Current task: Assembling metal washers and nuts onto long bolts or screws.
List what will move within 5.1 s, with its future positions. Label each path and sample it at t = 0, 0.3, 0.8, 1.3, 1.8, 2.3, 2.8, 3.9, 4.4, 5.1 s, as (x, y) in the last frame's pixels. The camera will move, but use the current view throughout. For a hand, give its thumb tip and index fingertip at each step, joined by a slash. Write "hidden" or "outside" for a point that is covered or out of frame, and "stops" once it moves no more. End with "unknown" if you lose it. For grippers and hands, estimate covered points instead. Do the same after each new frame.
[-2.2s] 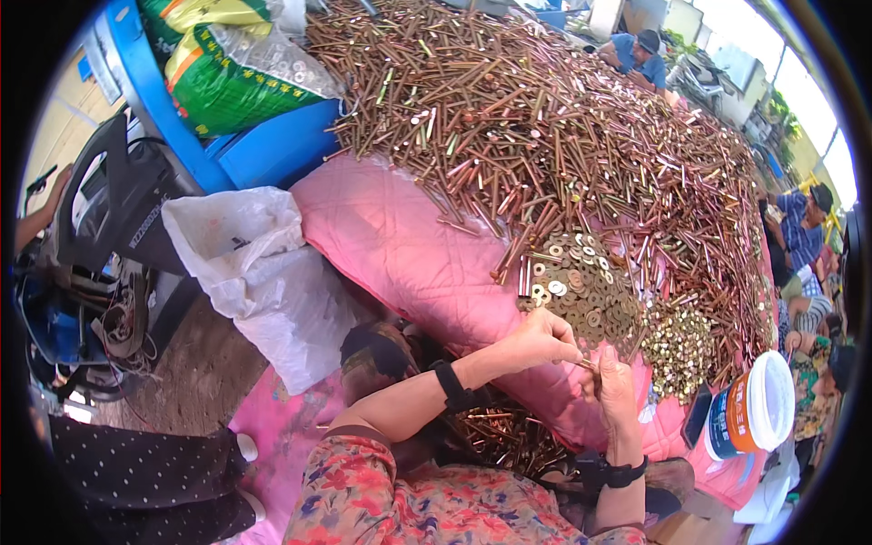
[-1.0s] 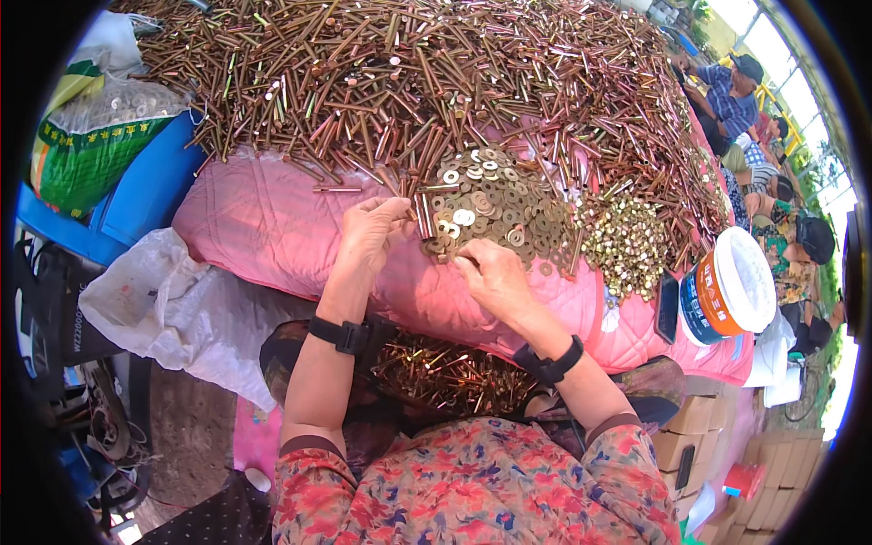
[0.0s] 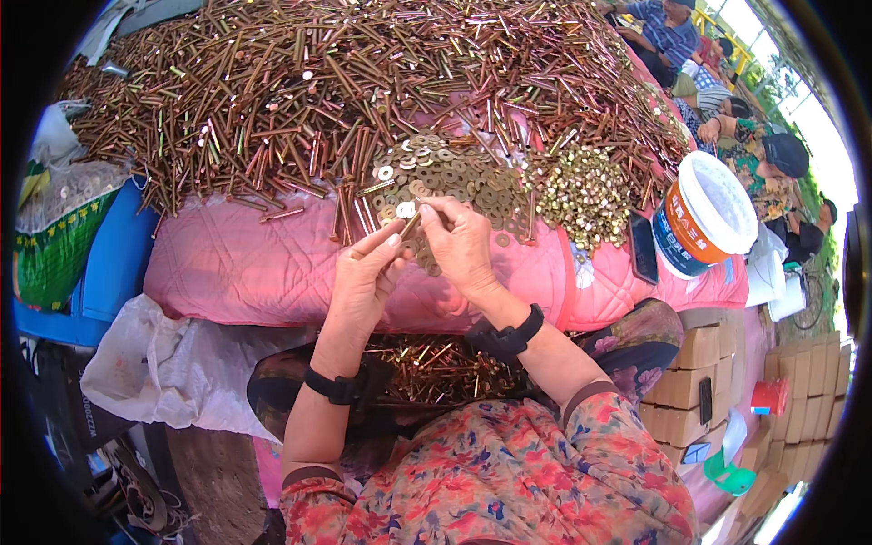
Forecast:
long brass-coloured bolt: (407, 228) (406, 240) (418, 234) (415, 227) (416, 223) (416, 250) (418, 242) (429, 261) (431, 271) (425, 270)
shiny metal sleeve tube: hidden hidden hidden (505, 138) (488, 155) (441, 227) (420, 238) (432, 260) (433, 270) (429, 268)
dark copper-coloured bolt: (531, 214) (531, 214) (533, 209) (475, 212) stops
left hand: (393, 238)/(400, 224) (405, 237)/(404, 234) (414, 238)/(414, 236) (408, 233)/(407, 232) (407, 230)/(409, 231) (420, 226)/(424, 219) (415, 229)/(418, 238) (424, 256)/(423, 262) (423, 267)/(425, 268) (420, 266)/(421, 270)
right hand: (428, 212)/(424, 203) (470, 224)/(473, 211) (525, 225)/(537, 204) (506, 150)/(511, 148) (477, 168)/(476, 162) (429, 240)/(428, 239) (518, 217)/(522, 213) (455, 246)/(451, 247) (445, 259)/(456, 264) (445, 262)/(455, 273)

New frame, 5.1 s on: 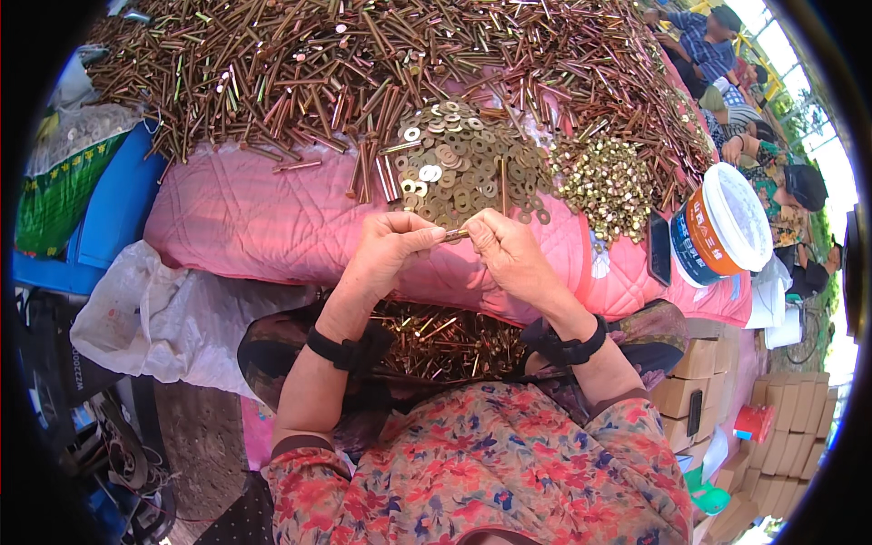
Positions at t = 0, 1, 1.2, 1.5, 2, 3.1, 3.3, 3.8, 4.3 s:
long brass-coloured bolt: hidden (352, 174) (352, 174) (352, 174) (351, 174) (347, 194) (359, 192) (384, 213) (406, 191)
left hand: (440, 233)/(439, 237) (429, 231)/(428, 237) (424, 231)/(422, 238) (425, 231)/(426, 236) (376, 180)/(366, 178) (353, 189)/(349, 186) (364, 189)/(363, 183) (390, 195)/(391, 190) (400, 192)/(398, 189)
right hand: (466, 231)/(473, 245) (461, 235)/(463, 178) (460, 235)/(463, 178) (459, 233)/(469, 173) (452, 213)/(457, 191) (397, 206)/(405, 204) (411, 188)/(409, 185) (415, 196)/(412, 183) (496, 189)/(506, 176)

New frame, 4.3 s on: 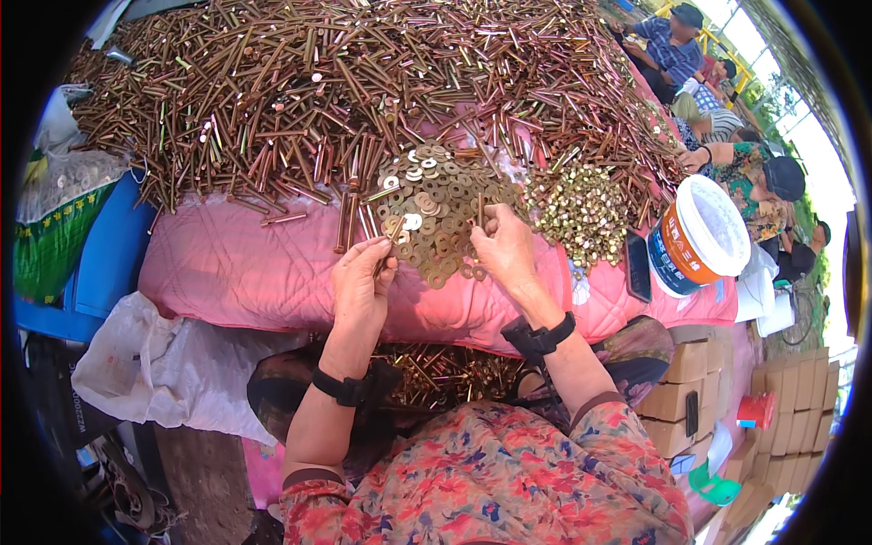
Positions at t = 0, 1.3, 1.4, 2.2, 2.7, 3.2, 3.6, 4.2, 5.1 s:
long brass-coloured bolt: (390, 245) (398, 261) (397, 263) (400, 257) (407, 264) (402, 272) (389, 293) (401, 291) hidden
copper-coloured sleeve tube: hidden (430, 245) (427, 249) (402, 253) (409, 260) (411, 262) (392, 283) (408, 283) hidden
small brass nut: hidden hidden hidden (528, 212) (462, 232) (434, 253) (425, 269) (430, 278) hidden
dark copper-coloured bolt: (481, 214) hidden hidden (437, 221) stops
left hand: (384, 242)/(382, 239) (392, 245)/(397, 242) (395, 243)/(401, 242) (391, 249)/(393, 252) (400, 256)/(400, 262) (395, 262)/(394, 266) (385, 269)/(389, 277) (395, 277)/(391, 282) (346, 237)/(342, 231)
right hand: (474, 230)/(484, 216) (452, 242)/(433, 225) (447, 249)/(428, 232) (527, 215)/(526, 209) (473, 229)/(471, 223) (439, 258)/(432, 249) (434, 269)/(430, 263) (432, 283)/(432, 228) (395, 269)/(397, 261)

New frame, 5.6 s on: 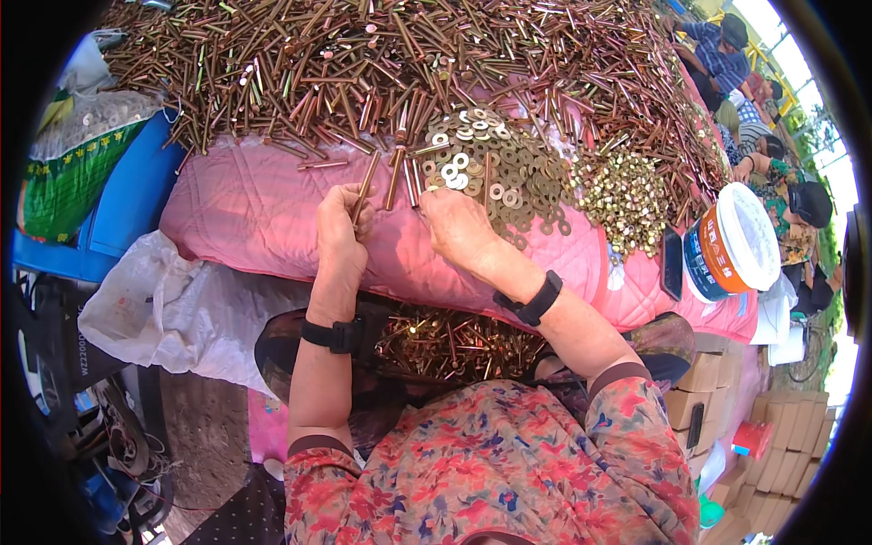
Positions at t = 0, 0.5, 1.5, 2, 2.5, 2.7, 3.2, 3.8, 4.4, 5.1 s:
long brass-coloured bolt: (365, 187) (383, 194) (408, 192) (383, 192) (387, 192) (430, 202) (476, 206) (502, 217) (489, 222) (486, 229)
flat metal washer: hidden hidden (428, 167) (384, 201) (387, 194) hidden hidden hidden hidden hidden
copper-coloured sleeve tube: hidden hidden hidden hidden (440, 151) (482, 164) (520, 184) (499, 217) (484, 222) (485, 227)
small brass nut: hidden hidden hidden hidden hidden hidden hidden hidden (531, 210) (509, 225)
left hand: (352, 184)/(366, 193) (375, 188)/(383, 202) (396, 194)/(405, 208) (372, 195)/(384, 206) (378, 193)/(386, 205) (416, 203)/(418, 211) (455, 206)/(455, 212) (487, 213)/(487, 217) (478, 214)/(479, 221) (474, 223)/(471, 231)
right hand: (434, 217)/(435, 210) (436, 195)/(435, 188) (431, 174)/(435, 178) (398, 200)/(407, 193) (440, 173)/(455, 145) (479, 167)/(497, 142) (520, 185)/(539, 171) (574, 199)/(576, 192) (536, 213)/(534, 196) (514, 217)/(509, 203)

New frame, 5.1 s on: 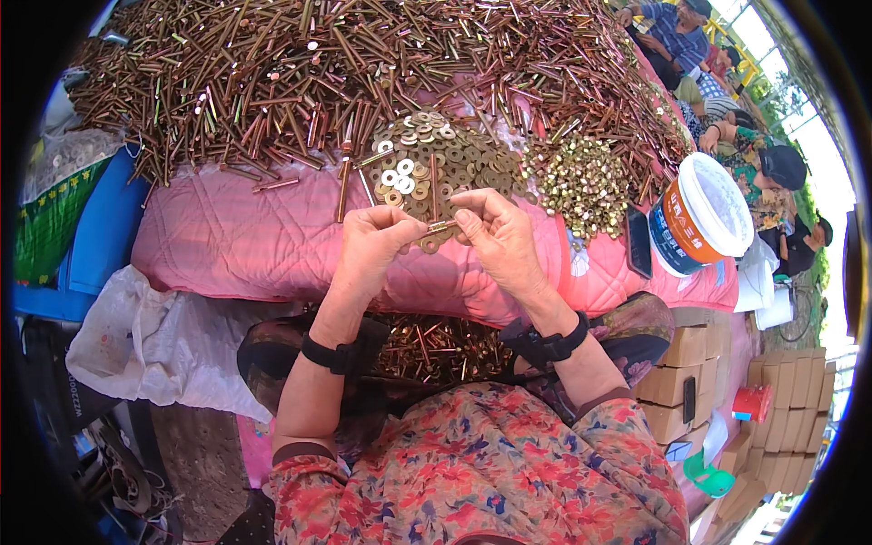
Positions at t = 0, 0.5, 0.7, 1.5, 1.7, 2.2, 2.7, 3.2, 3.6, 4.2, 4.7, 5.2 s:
long brass-coloured bolt: (429, 229) (426, 233) (432, 236) (424, 247) (444, 301) hidden hidden hidden hidden hidden hidden hidden
copper-coloured sleeve tube: (432, 228) (429, 231) (435, 236) (427, 246) (441, 300) hidden hidden hidden hidden hidden hidden hidden
small brass nut: (456, 222) (458, 224) (457, 231) (453, 240) (463, 309) hidden hidden hidden hidden hidden hidden hidden
long brass-coloured bolt: (342, 191) (342, 191) (342, 191) (342, 191) (342, 191) (344, 181) (360, 205) (406, 220) (378, 197) (344, 196) (338, 199) (387, 203)
flat metal washer: hidden hidden hidden hidden hidden (388, 224) (408, 206) (431, 208) hidden hidden hidden hidden
shiny metal sleeve tube: hidden hidden hidden (372, 164) (372, 164) (372, 164) (372, 164) (372, 164) (372, 164) (372, 164) (385, 143) (424, 174)
dark copper-coloured bolt: (435, 185) (435, 185) (435, 185) (435, 185) (435, 185) (435, 185) (435, 185) (435, 185) (435, 185) (440, 169) hidden hidden
left hand: (420, 224)/(418, 233) (419, 228)/(419, 234) (418, 229)/(418, 237) (419, 237)/(416, 243) (421, 265)/(420, 269) (350, 200)/(343, 190) (366, 204)/(359, 197) (398, 227)/(399, 221) (372, 197)/(381, 209) (335, 188)/(344, 193) (331, 194)/(332, 205) (384, 198)/(388, 200)
right hand: (460, 214)/(454, 200) (459, 221)/(453, 219) (460, 227)/(458, 238) (446, 231)/(453, 240) (443, 237)/(455, 243) (391, 233)/(392, 221) (411, 207)/(415, 211) (430, 217)/(435, 218) (435, 213)/(438, 210) (450, 187)/(454, 178) (391, 166)/(395, 149) (425, 176)/(439, 151)

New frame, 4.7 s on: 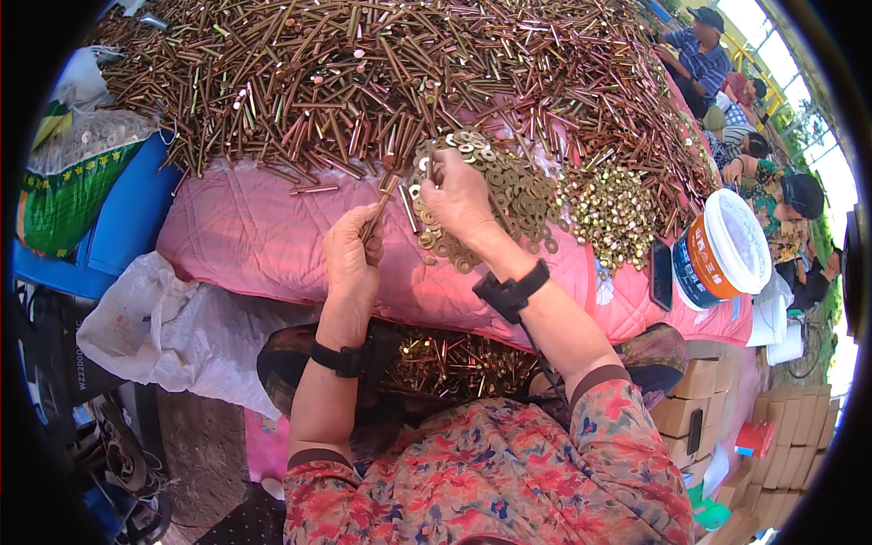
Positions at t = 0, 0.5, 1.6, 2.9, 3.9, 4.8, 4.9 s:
long brass-coloured bolt: (379, 211) (428, 220) (452, 225) (464, 211) (466, 219) (473, 252) (473, 253)
shiny metal sleeve tube: (432, 162) (473, 199) (467, 212) (473, 188) (476, 201) (491, 258) (492, 260)
left hand: (371, 205)/(371, 216) (424, 215)/(427, 216) (445, 221)/(439, 230) (453, 228)/(451, 231) (457, 223)/(452, 231) (466, 242)/(460, 246) (465, 243)/(459, 247)
right hand: (431, 182)/(435, 166) (467, 197)/(480, 173) (551, 143)/(560, 143) (520, 106)/(551, 85) (540, 161)/(539, 149) (543, 255)/(545, 249) (544, 254)/(545, 249)

